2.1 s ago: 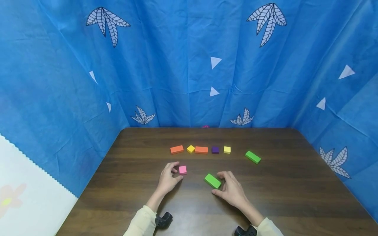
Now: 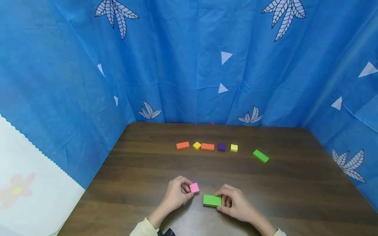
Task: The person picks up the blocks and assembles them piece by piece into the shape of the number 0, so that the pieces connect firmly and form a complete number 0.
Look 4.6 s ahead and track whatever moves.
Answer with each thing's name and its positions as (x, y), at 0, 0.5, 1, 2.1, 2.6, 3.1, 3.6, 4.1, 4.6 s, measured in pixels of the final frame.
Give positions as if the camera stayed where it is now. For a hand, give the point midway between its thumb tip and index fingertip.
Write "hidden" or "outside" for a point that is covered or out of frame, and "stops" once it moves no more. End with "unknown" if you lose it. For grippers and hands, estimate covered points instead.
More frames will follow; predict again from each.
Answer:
pink square block: (194, 188) (197, 193) stops
pale yellow square block: (234, 148) (234, 148) (234, 148) (234, 148) (234, 148) (234, 148) (233, 149) (232, 154) (233, 172)
left hand: (192, 192) (194, 198) (194, 199) stops
right hand: (215, 205) (214, 206) (214, 206) (229, 176) (236, 148) (235, 150) (236, 150) (234, 155) (235, 176)

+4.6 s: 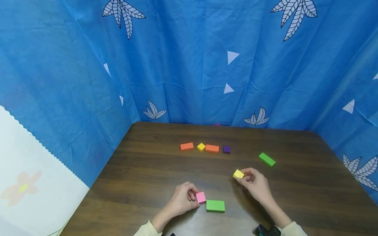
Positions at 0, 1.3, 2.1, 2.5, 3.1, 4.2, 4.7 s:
pale yellow square block: (239, 174) (230, 199) stops
green rectangular block: (267, 159) (267, 159) (267, 159) (267, 159) (261, 161) (240, 173) (231, 184)
right hand: (241, 178) (231, 206) (237, 193) (270, 160) (266, 163) (243, 177) (234, 187)

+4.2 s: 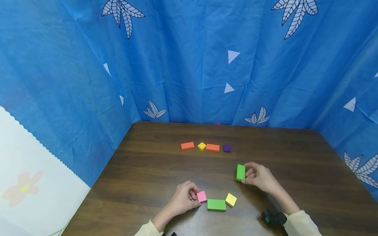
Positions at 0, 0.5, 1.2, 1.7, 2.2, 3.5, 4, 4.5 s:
green rectangular block: (241, 172) (232, 183) stops
left hand: (199, 202) (199, 202) (199, 202) (199, 202) (199, 202) (199, 201) (199, 199) (188, 160)
right hand: (244, 176) (235, 186) (234, 185) (234, 185) (236, 185) (232, 193) stops

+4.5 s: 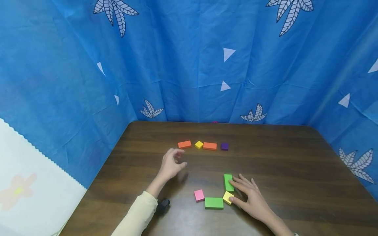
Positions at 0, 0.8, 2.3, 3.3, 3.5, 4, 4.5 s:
orange rectangular block: (184, 144) (186, 146) (191, 162) (198, 179) stops
left hand: (185, 159) (182, 145) (189, 163) (197, 182) stops

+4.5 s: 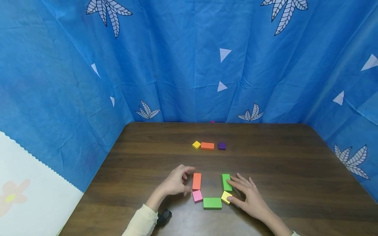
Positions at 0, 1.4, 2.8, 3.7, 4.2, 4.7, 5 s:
purple square block: (222, 146) (222, 146) (222, 146) (223, 148) (224, 160) (224, 167) (223, 168)
left hand: (193, 182) (200, 190) (200, 191) unknown

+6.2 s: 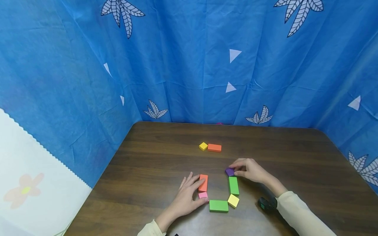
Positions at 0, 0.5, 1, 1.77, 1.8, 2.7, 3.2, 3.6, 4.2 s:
right hand: (232, 172) (235, 163) (234, 172) (233, 183) (233, 183) stops

